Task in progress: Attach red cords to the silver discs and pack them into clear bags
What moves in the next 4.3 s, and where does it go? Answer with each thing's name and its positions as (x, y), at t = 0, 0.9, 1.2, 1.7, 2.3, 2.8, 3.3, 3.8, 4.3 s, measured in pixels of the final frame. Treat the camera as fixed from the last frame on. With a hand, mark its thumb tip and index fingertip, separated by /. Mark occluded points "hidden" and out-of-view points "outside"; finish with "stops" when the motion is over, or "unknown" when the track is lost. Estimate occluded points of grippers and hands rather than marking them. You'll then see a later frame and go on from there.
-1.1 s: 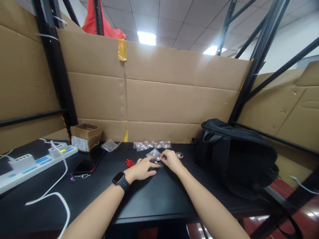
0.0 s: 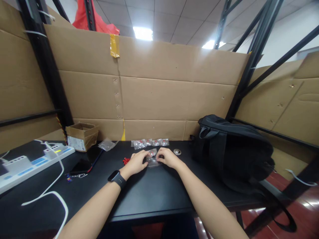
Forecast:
silver disc pair with red cords: (153, 156) (154, 153) (154, 153) (155, 154) (154, 158) (155, 158) (149, 148) hidden hidden
small clear plastic bag: (153, 158) (153, 154) (153, 154) (154, 156) (154, 160) (155, 160) (150, 149) (125, 146) (127, 144)
left hand: (147, 162)/(151, 157) (144, 159)/(153, 153) (145, 161)/(153, 150) (150, 156)/(152, 150) (150, 157)/(151, 151) (153, 163)/(154, 158) (149, 150)/(149, 150) (125, 143)/(118, 141) (131, 146)/(128, 143)
right hand: (158, 160)/(157, 160) (158, 152)/(159, 152) (158, 152)/(159, 152) (159, 151)/(160, 151) (160, 156)/(156, 155) (160, 158)/(157, 156) (156, 152)/(154, 145) (158, 153)/(156, 145) (160, 149)/(158, 152)

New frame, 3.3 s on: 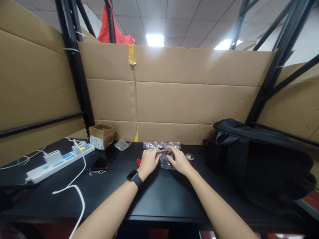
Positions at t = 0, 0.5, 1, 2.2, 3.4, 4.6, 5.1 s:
silver disc pair with red cords: (162, 151) hidden hidden (138, 146) stops
small clear plastic bag: (163, 152) (138, 148) (141, 146) (138, 146) stops
silver disc: (190, 156) (190, 156) hidden (183, 150) (164, 153) stops
short red cord: hidden hidden hidden (141, 161) (161, 153) stops
left hand: (161, 154)/(161, 153) (137, 145)/(131, 143) (143, 149)/(141, 145) (139, 159)/(139, 160) (164, 154)/(165, 154) (163, 154)/(164, 154) (162, 153)/(163, 152)
right hand: (168, 156)/(166, 149) (170, 157)/(168, 149) (172, 153)/(170, 156) (184, 154)/(182, 148) (165, 160)/(165, 149) stops

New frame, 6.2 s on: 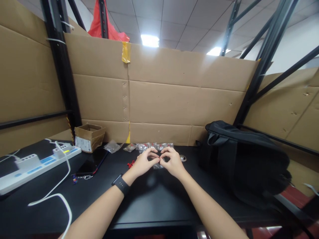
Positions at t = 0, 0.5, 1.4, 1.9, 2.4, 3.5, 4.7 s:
silver disc: (160, 158) (171, 153) (164, 158) stops
silver disc: (183, 158) (182, 158) (181, 158) (183, 156) (179, 154) (157, 154) (157, 154)
short red cord: (159, 158) (174, 151) (164, 157) stops
short red cord: hidden (134, 164) (137, 158) (142, 152) (149, 150) (154, 154) (155, 154)
left hand: (159, 159)/(158, 152) (138, 153)/(139, 153) (136, 159)/(135, 161) (142, 152)/(144, 151) (150, 151)/(150, 151) (157, 155)/(158, 155) (159, 155)/(159, 155)
right hand: (162, 159)/(160, 160) (176, 150)/(175, 152) (182, 160)/(180, 155) (182, 161)/(180, 155) (180, 157)/(178, 152) (158, 161)/(160, 150) (157, 161)/(159, 154)

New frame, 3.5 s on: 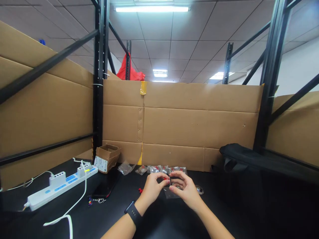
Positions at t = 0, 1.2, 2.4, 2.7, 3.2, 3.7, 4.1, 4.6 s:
silver disc: (177, 185) (177, 185) (177, 185) (175, 184) (176, 186) (175, 173) (181, 174) (174, 174)
silver disc: (170, 180) (169, 179) (165, 179) (160, 180) (162, 175) (167, 176) (167, 173) (167, 173)
short red cord: (176, 183) (176, 183) (176, 183) (177, 181) (178, 178) (179, 173) (184, 173) (177, 174)
short red cord: (166, 179) (167, 179) (166, 179) (160, 179) (161, 175) (163, 175) (164, 172) (164, 172)
left hand: (170, 181)/(170, 181) (171, 180)/(172, 181) (165, 179)/(166, 181) (161, 180)/(162, 180) (161, 175)/(161, 177) (164, 175)/(165, 175) stops
right hand: (171, 188)/(172, 175) (170, 188)/(171, 180) (180, 175)/(177, 173) (178, 184)/(177, 180) (177, 184)/(177, 184) (180, 171)/(178, 171) (185, 172)/(183, 175) (179, 174)/(176, 178)

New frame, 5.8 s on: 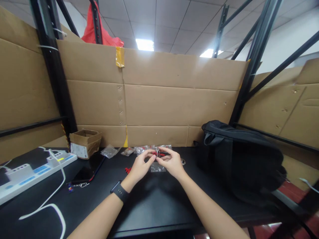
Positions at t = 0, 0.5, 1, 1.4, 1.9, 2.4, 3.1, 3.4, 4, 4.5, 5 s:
small clear plastic bag: (158, 167) (159, 168) (157, 166) (159, 163) (157, 162) (157, 162) (153, 157) (154, 157) (155, 160) (156, 161) (157, 161)
silver disc: (158, 153) (166, 163) (164, 172) (163, 173) (164, 169) (161, 166) (157, 165) (158, 166) (158, 164) (160, 161) (160, 161)
silver disc: (157, 153) (165, 163) (163, 172) (162, 173) (163, 169) (161, 166) (156, 165) (157, 167) (158, 165) (160, 161) (159, 161)
short red cord: (161, 155) (168, 163) (165, 170) (164, 172) (165, 167) (160, 163) (157, 163) (158, 164) (158, 163) hidden hidden
left hand: (155, 157)/(156, 153) (155, 170)/(158, 173) (156, 173)/(156, 170) (155, 170)/(156, 171) (153, 168)/(157, 171) (155, 170)/(158, 166) (154, 170)/(157, 165) (154, 171)/(158, 165) (154, 172)/(161, 164) (154, 172)/(161, 164) (155, 171)/(159, 167)
right hand: (158, 159)/(159, 148) (168, 167)/(165, 163) (166, 177)/(166, 175) (164, 178)/(165, 177) (166, 174)/(167, 173) (160, 170)/(162, 167) (159, 168)/(158, 167) (159, 170)/(159, 166) (158, 168)/(160, 164) (160, 164)/(161, 159) (160, 165)/(159, 159)

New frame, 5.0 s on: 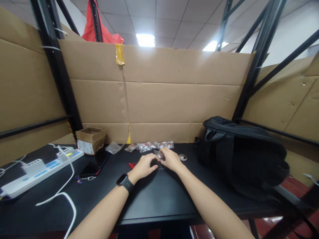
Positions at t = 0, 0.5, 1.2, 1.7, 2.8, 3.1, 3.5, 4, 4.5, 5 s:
small clear plastic bag: (159, 156) (159, 157) (159, 160) (159, 156) (157, 159) (156, 156) (144, 142) (134, 145) stops
silver disc: (161, 155) (161, 153) (160, 158) (159, 156) (157, 158) (157, 154) (145, 141) (135, 145) stops
silver disc: (160, 155) (161, 153) (160, 158) (159, 156) (157, 158) (157, 154) (145, 141) (135, 145) stops
silver disc: (183, 157) (183, 157) (183, 157) (183, 157) (183, 157) (183, 157) (183, 157) (183, 157) (178, 151) (182, 155)
left hand: (157, 165)/(160, 161) (159, 169)/(162, 170) (156, 162)/(157, 163) (153, 157)/(152, 151) (153, 159)/(155, 160) (152, 156)/(154, 154) (135, 149)/(135, 144) (131, 155)/(130, 156) (133, 167)/(134, 163) (133, 163)/(132, 164)
right hand: (161, 160)/(161, 154) (161, 157)/(161, 151) (165, 162)/(165, 161) (165, 159)/(165, 152) (159, 164)/(157, 158) (157, 158)/(157, 153) (146, 144)/(147, 140) (141, 141)/(141, 137) (176, 153)/(173, 149) (182, 159)/(179, 153)

